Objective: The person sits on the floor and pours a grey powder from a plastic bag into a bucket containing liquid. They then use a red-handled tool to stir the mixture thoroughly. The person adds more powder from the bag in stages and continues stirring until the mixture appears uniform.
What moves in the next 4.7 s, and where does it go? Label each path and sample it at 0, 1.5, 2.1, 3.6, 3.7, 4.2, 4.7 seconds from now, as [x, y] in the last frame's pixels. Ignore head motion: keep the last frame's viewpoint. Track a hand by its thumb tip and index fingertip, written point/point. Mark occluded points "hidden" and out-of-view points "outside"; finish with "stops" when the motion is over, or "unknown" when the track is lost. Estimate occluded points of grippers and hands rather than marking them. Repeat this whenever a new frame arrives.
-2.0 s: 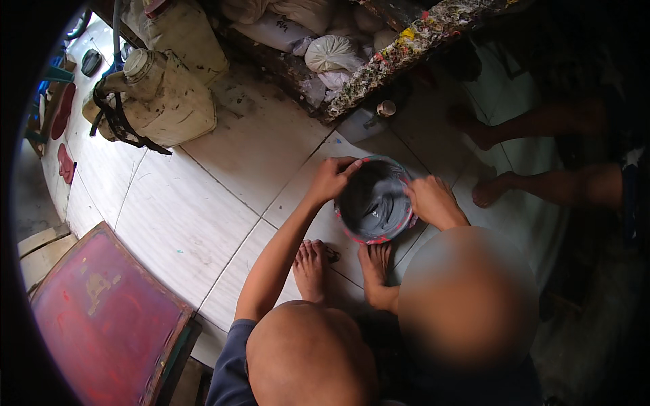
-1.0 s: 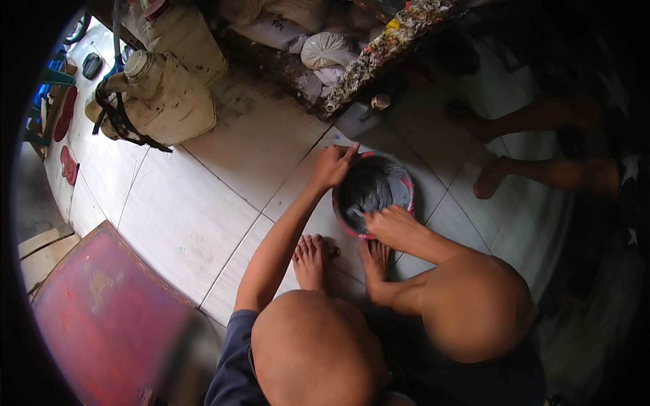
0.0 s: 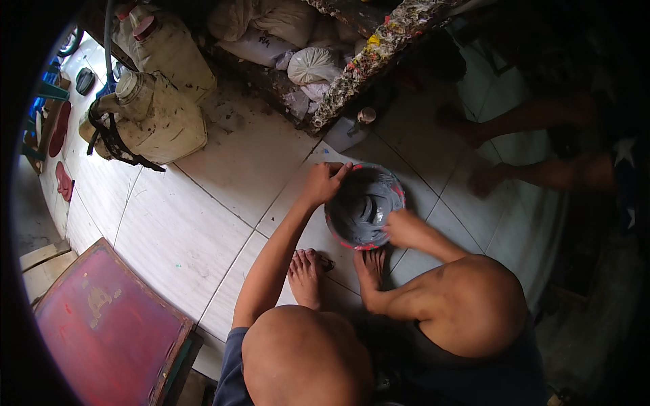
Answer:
red-rimmed bucket of grey paste: [365, 206] [366, 207] [365, 206] [458, 215] [499, 207] [624, 197] hidden
red-handled spoon: [379, 227] [385, 231] [387, 225] [490, 200] [520, 212] [635, 229] hidden
left hand: [351, 163]/[344, 170] [349, 166]/[349, 172] [345, 166]/[343, 173] [434, 180]/[424, 174] [478, 165]/[463, 159] [631, 158]/[613, 164] unknown
right hand: [387, 222]/[390, 222] [391, 231]/[393, 228] [385, 223]/[391, 225] [497, 224]/[496, 210] [528, 247]/[527, 239] [639, 226]/[632, 246] unknown

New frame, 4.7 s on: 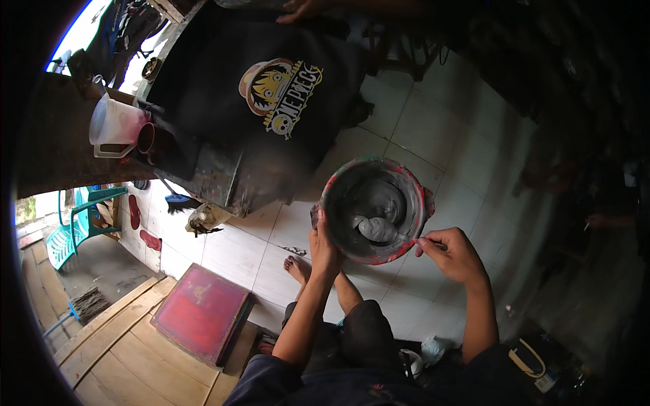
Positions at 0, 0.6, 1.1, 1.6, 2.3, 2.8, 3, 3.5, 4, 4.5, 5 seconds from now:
red-rimmed bucket of grey paste: [374, 211] [362, 201] [316, 227] [141, 291] [85, 274] [64, 247] [59, 235] [46, 209] [51, 178] [57, 122] [72, 75]
red-handled spoon: [398, 236] [394, 212] [327, 254] [157, 308] [70, 266] [62, 242] [58, 222] [50, 209] [47, 186] [53, 129] [69, 74]
left hand: [321, 212]/[337, 206] [312, 212]/[331, 208] [263, 234]/[284, 243] [129, 298]/[142, 300] [84, 286]/[88, 282] [63, 256]/[67, 254] [58, 243]/[61, 242] [46, 218]/[50, 221] [48, 188]/[52, 183] [53, 131]/[57, 131] [67, 81]/[71, 81]
right hand: [422, 241]/[420, 252] [414, 223]/[418, 227] [331, 248]/[346, 252] [152, 303]/[163, 302] [71, 271]/[71, 268] [60, 240]/[60, 236] [56, 223]/[57, 218] [49, 213]/[50, 211] [46, 185]/[48, 181] [52, 130]/[54, 127] [66, 79]/[68, 77]

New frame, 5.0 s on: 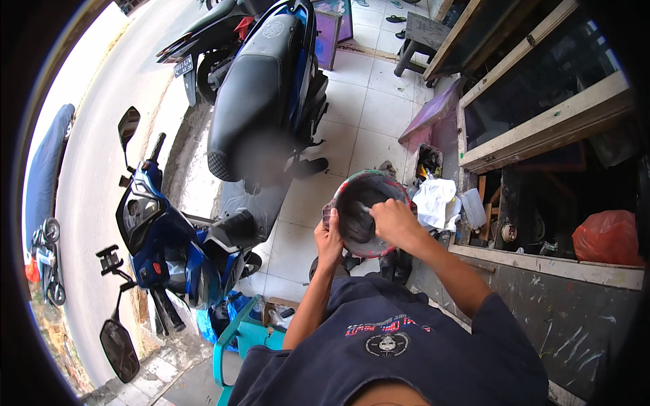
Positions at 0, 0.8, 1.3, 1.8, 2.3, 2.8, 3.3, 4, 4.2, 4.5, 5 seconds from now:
red-rimmed bucket of grey paste: [370, 213] [376, 49] [390, 5] outside outside outside [501, 6] [526, 20] [528, 22] [528, 20] [517, 7]
red-handled spoon: [367, 209] [385, 54] [380, 14] outside outside hidden hidden [529, 29] [526, 27] [529, 28] [516, 13]
left hand: [327, 214]/[337, 215] [349, 39]/[356, 46] outside/[373, 3] outside outside outside outside/[496, 2] [520, 14]/[521, 17] [521, 16]/[522, 19] [522, 14]/[523, 16] [511, 4]/[513, 6]
right hand: [383, 225]/[387, 221] [393, 46]/[396, 49] [393, 3]/[393, 4] outside outside outside [501, 6]/[501, 8] [529, 23]/[530, 25] [532, 25]/[532, 26] [533, 24]/[533, 25] [519, 9]/[519, 10]

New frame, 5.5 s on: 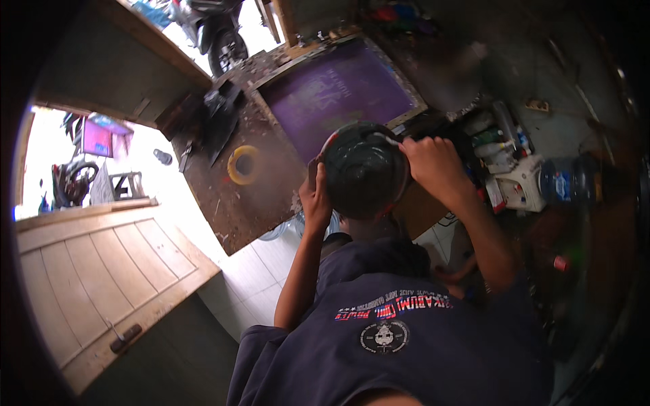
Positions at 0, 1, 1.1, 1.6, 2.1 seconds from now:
red-rimmed bucket of grey paste: [364, 171] [410, 119] [424, 114] [449, 123] [449, 144]
red-handled spoon: [392, 142] [451, 122] stops
white spray bottle with yellow nozzle: [495, 150] [495, 150] [495, 150] [499, 156] [492, 178]
left hand: [318, 169]/[327, 168] [400, 137]/[384, 105] [417, 133]/[404, 98] [429, 115]/[424, 114] [428, 143]/[431, 144]
right hand: [401, 156]/[408, 161] [496, 149]/[497, 153] [503, 154]/[509, 159] [507, 158]/[514, 163] [503, 160]/[490, 154]

